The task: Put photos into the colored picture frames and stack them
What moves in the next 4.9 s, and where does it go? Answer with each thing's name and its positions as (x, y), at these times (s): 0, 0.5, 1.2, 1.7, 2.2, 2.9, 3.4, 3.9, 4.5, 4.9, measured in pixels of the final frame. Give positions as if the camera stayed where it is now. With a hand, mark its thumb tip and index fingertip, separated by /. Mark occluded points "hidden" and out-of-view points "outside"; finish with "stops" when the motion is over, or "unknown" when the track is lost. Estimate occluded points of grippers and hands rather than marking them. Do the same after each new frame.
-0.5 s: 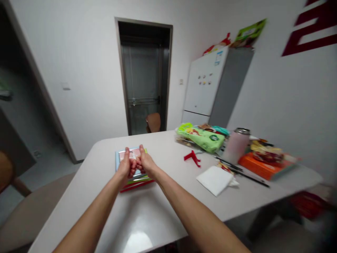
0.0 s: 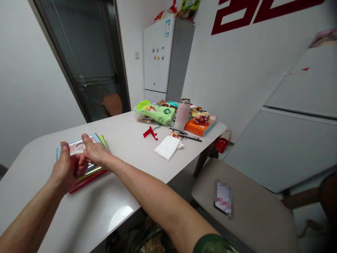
light blue picture frame: (78, 152) (84, 157) (69, 148) (66, 230) (98, 210) (94, 210) (93, 211) (92, 210) (82, 227) (104, 201)
brown backing board of blue frame: hidden hidden hidden outside (86, 215) (81, 213) (80, 213) (79, 213) (53, 217) outside
pink portrait photo with cream insert: (77, 148) (84, 156) (70, 149) hidden hidden hidden hidden hidden hidden (106, 198)
left hand: (66, 141)/(81, 163) (75, 176)/(57, 175) (59, 166)/(63, 160) (43, 229)/(82, 212) (68, 226)/(62, 208) (74, 231)/(73, 205) (76, 229)/(77, 205) (76, 229)/(76, 206) (68, 212)/(71, 209) outside

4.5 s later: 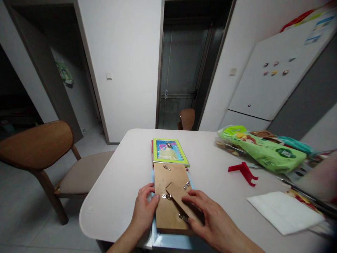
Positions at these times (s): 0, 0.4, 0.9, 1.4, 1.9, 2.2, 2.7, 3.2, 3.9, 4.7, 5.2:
light blue picture frame: (173, 218) (180, 206) (182, 202) (185, 205) stops
brown backing board of blue frame: (173, 197) (127, 203) (123, 198) (123, 198) (123, 198) (123, 198) (123, 198) (123, 198) (123, 198) (123, 198) (125, 204)
pink portrait photo with cream insert: hidden (178, 204) (181, 200) (154, 199) (158, 202) (155, 198) (186, 202) (188, 202) (183, 202) (180, 201) (180, 201)
left hand: (160, 194)/(159, 193) (117, 190)/(115, 196) (203, 245)/(191, 197) (138, 207)/(137, 192) (145, 226)/(150, 203) (154, 226)/(166, 201) (172, 215)/(160, 190) (181, 239)/(183, 225) (183, 250)/(185, 227) (143, 238)/(150, 220) (114, 236)/(119, 215)
right hand: (192, 217)/(180, 201) (197, 198)/(195, 186) (195, 190)/(197, 174) (203, 193)/(202, 186) (194, 193)/(194, 183) (166, 193)/(163, 185) (197, 189)/(190, 181) (194, 184)/(190, 176) (193, 212)/(189, 190) (168, 213)/(165, 203) (142, 225)/(134, 200)

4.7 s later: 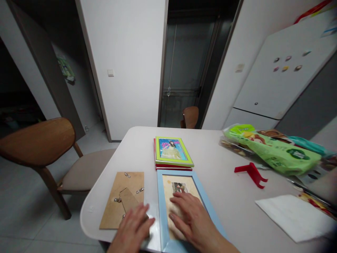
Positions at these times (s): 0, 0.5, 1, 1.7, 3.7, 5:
light blue picture frame: (185, 208) (185, 208) (185, 208) (187, 208) (185, 206) (248, 211)
brown backing board of blue frame: (125, 200) (127, 207) (188, 209) (192, 206) (188, 197) hidden
pink portrait photo with cream insert: (183, 200) (183, 200) hidden hidden hidden (249, 207)
left hand: (145, 241)/(153, 223) (115, 238)/(121, 216) (184, 245)/(187, 231) outside/(174, 238) (182, 248)/(173, 236) (247, 193)/(244, 189)
right hand: (171, 216)/(168, 205) (144, 228)/(136, 202) unknown

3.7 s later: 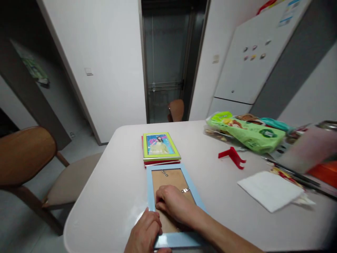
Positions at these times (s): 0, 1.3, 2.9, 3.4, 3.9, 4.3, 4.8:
light blue picture frame: (174, 204) (228, 199) (220, 181) stops
lime green picture frame: (160, 145) (160, 145) (159, 147) (158, 158) (152, 208) (153, 205) (159, 205)
stack of red picture frames: (162, 163) (162, 163) (162, 163) (162, 163) (162, 163) (155, 149) (145, 149)
pink portrait photo with cream insert: hidden (230, 195) (220, 180) stops
blue portrait photo with cream insert: (160, 145) (160, 145) (159, 146) (158, 156) hidden hidden hidden
red plastic stand: (232, 156) (232, 156) hidden (263, 154) stops
left hand: (174, 249)/(165, 237) (228, 182)/(226, 177) (155, 166)/(160, 155) (157, 175)/(152, 162) (143, 216)/(143, 194) (133, 215)/(126, 191) (136, 210)/(133, 187)
right hand: (160, 202)/(158, 206) (233, 183)/(214, 168) unknown

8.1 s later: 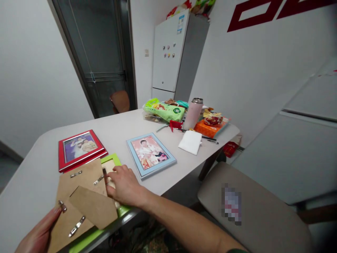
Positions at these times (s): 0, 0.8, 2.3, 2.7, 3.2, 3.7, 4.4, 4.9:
lime green picture frame: (108, 193) hidden outside stops
brown backing board of green frame: hidden outside outside outside outside (35, 240) (67, 214) (80, 209)
blue portrait photo with cream insert: hidden hidden (40, 221) (88, 192) (108, 193) (108, 192) (112, 181) (112, 181)

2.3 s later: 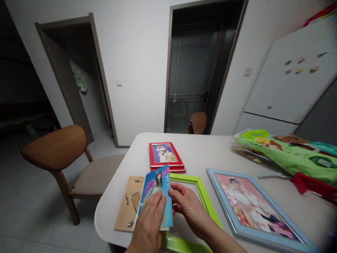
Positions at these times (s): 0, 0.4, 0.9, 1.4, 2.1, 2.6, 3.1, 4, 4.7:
brown backing board of green frame: (132, 202) (132, 202) (137, 207) (153, 207) (182, 209) (190, 212) (195, 207) (193, 207) (193, 209)
blue portrait photo with cream insert: (157, 197) (184, 198) (193, 210) (188, 208) (206, 204) (206, 204) hidden hidden hidden
left hand: (158, 222)/(166, 198) (170, 203)/(166, 189) (146, 247)/(146, 212) unknown
right hand: (168, 189)/(162, 187) (199, 194)/(191, 188) (200, 197)/(189, 183) (197, 194)/(194, 190) (181, 246)/(173, 206) (221, 227)/(217, 202) unknown

